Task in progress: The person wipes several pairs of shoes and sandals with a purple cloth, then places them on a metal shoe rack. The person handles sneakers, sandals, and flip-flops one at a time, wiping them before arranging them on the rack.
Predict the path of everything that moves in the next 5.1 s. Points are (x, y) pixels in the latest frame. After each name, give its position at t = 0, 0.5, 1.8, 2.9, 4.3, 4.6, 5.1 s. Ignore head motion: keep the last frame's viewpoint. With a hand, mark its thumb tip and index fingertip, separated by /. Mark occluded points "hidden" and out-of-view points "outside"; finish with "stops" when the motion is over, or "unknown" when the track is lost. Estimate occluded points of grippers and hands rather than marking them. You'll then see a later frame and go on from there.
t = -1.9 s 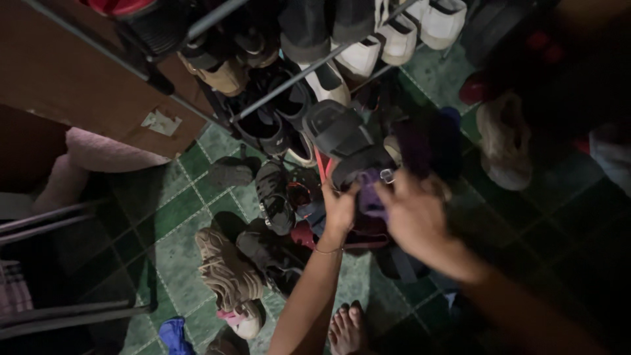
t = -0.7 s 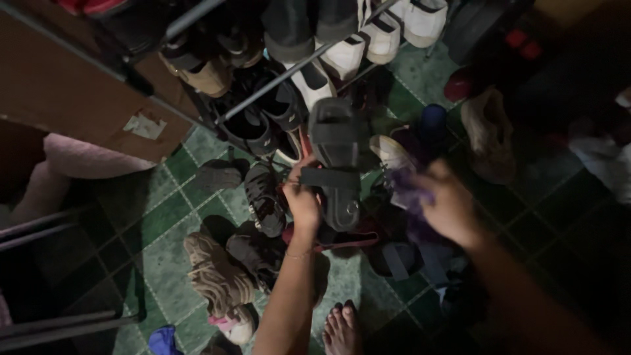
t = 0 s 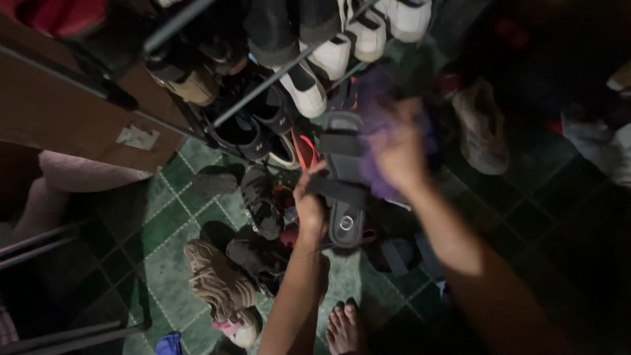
purple cloth: (386, 138) (365, 204) (414, 216) (516, 154) (382, 153) (380, 149) (381, 165)
black strap sandal: (344, 179) (296, 163) (285, 189) (310, 261) stops
black strap sandal: (394, 256) (394, 256) (394, 256) (394, 256) (328, 151) (320, 162) (309, 161)
left hand: (317, 176)/(322, 163) (287, 163)/(300, 155) (259, 159)/(290, 148) (404, 222)/(394, 190) (324, 176)/(341, 174) (311, 178)/(325, 170) (306, 169)/(326, 155)
right hand: (379, 135)/(376, 104) (355, 195)/(346, 175) (385, 203)/(373, 186) (548, 120)/(620, 86) (358, 203)/(339, 188) (368, 191)/(347, 186) (365, 222)/(345, 206)

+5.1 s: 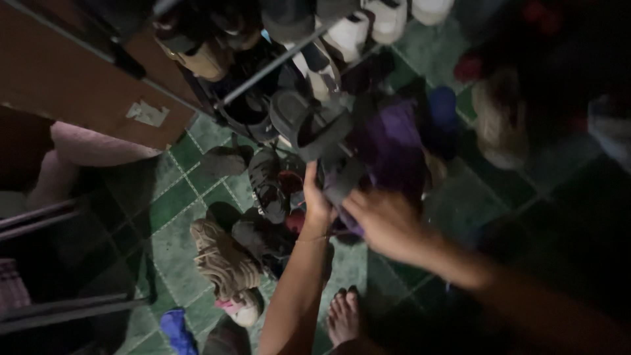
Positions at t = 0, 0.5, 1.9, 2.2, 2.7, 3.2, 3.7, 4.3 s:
purple cloth: (389, 153) (386, 148) (367, 194) (398, 147) (383, 179) (395, 166) (406, 153) (371, 147)
black strap sandal: (317, 148) (308, 140) (293, 151) (331, 144) (342, 154) (361, 171) (362, 158) (354, 157)
left hand: (314, 156)/(335, 143) (302, 152)/(320, 138) (314, 169)/(318, 162) (328, 174)/(323, 152) (341, 178)/(330, 152) (363, 194)/(352, 165) (354, 186)/(345, 168) (325, 174)/(326, 169)
right hand: (371, 209)/(353, 193) (351, 192)/(342, 178) (359, 227)/(351, 195) (408, 124)/(406, 91) (360, 177)/(344, 162) (383, 158)/(365, 127) (397, 121)/(380, 110) (376, 139)/(362, 119)

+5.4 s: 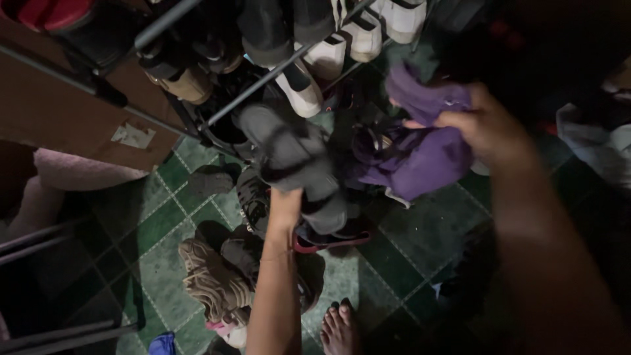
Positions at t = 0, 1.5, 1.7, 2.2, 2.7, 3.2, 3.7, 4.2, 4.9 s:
purple cloth: (424, 143) (379, 160) (370, 186) (425, 153) (451, 124) stops
black strap sandal: (330, 229) (334, 162) (300, 137) (340, 188) (350, 195) (356, 177) outside (455, 156) hidden
black strap sandal: (294, 166) (325, 149) (290, 127) (337, 183) (347, 190) (352, 174) (388, 33) (433, 152) hidden
left hand: (303, 176)/(295, 160) (312, 138)/(311, 166) (272, 130)/(281, 154) (324, 178)/(322, 188) (340, 190)/(331, 197) (336, 158)/(322, 154) (447, 82)/outside (463, 187)/(409, 143) unknown
right hand: (436, 122)/(411, 100) (360, 178)/(358, 152) (360, 222)/(354, 209) (381, 190)/(387, 162) (372, 188)/(382, 163) (369, 184)/(378, 157) (458, 72)/(454, 39) (456, 185)/(433, 175) unknown

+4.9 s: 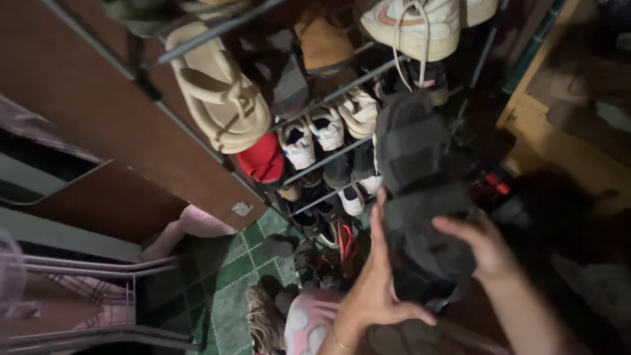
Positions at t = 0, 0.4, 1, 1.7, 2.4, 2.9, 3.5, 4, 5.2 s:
purple cloth: (448, 240) (448, 240) (448, 240) (448, 240) (448, 240) (448, 240) (448, 240) (448, 240) (451, 263)
black strap sandal: (426, 207) (434, 100) (438, 58) (402, 41) (382, 28) outside (361, 20) hidden hidden
black strap sandal: (422, 195) (437, 83) (444, 40) (406, 23) (382, 19) outside (361, 13) hidden hidden
tan suede shoe: (323, 41) (323, 41) (334, 19) (333, 35) (330, 59) (322, 50) (308, 35) hidden hidden
left hand: (436, 319)/(367, 212) (360, 96)/(335, 56) (355, 5)/outside (338, 37)/outside (336, 16)/outside (322, 10)/outside (333, 137)/(332, 98) (353, 249)/(360, 234) (357, 247)/(346, 235)
right hand: (445, 227)/(433, 205) (471, 105)/(452, 100) (478, 76)/(456, 89) (427, 36)/(409, 46) outside (362, 11)/outside (381, 114)/(413, 75) (386, 254)/(388, 240) (458, 257)/(463, 255)

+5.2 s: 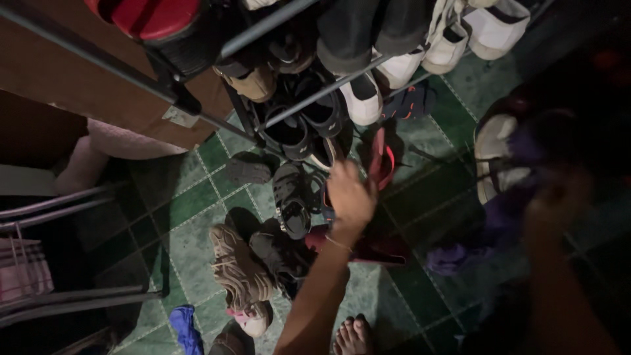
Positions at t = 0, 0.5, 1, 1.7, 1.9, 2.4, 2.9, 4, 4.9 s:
purple cloth: (513, 197) (577, 224) (560, 243) (446, 183) (442, 198) (431, 217) (487, 187) (560, 143) (489, 177)
white sneaker with black laces: (325, 156) (364, 177) (396, 174) (396, 169) (409, 208) (386, 197) (362, 167) (402, 206) (371, 180)
white sneaker with black laces: (496, 158) (496, 158) (496, 158) (496, 158) (496, 158) (496, 158) (496, 158) (496, 158) (509, 159)
left hand: (369, 182)/(351, 163) (383, 208)/(370, 212) (395, 211)/(393, 202) (420, 202)/(416, 195) (433, 237)/(430, 233) (415, 212)/(405, 209) (354, 196)/(370, 176) (391, 210)/(390, 206) (477, 195)/(481, 183)
right hand: (534, 190)/(541, 186) (365, 322)/(356, 322) (497, 249)/(519, 229) (453, 210)/(459, 186) (450, 146)/(454, 135) (426, 178)/(426, 166) (513, 230)/(527, 212) (596, 130)/(608, 135) (486, 200)/(497, 187)

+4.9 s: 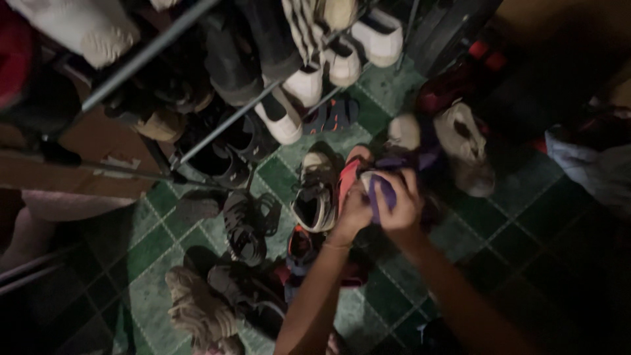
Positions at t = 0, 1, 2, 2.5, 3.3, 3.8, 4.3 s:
purple cloth: (399, 176) (350, 171) (441, 239) (470, 227) (470, 227) hidden hidden
white sneaker with black laces: (394, 158) (237, 254) (255, 237) (316, 219) (305, 271) hidden hidden
left hand: (385, 193)/(384, 182) (302, 267)/(309, 258) (314, 249)/(303, 237) (350, 251)/(347, 236) (360, 282)/(312, 207) unknown
right hand: (377, 196)/(381, 183) (275, 218)/(280, 208) (406, 218)/(423, 193) (350, 244)/(364, 204) (360, 265)/(366, 247) unknown

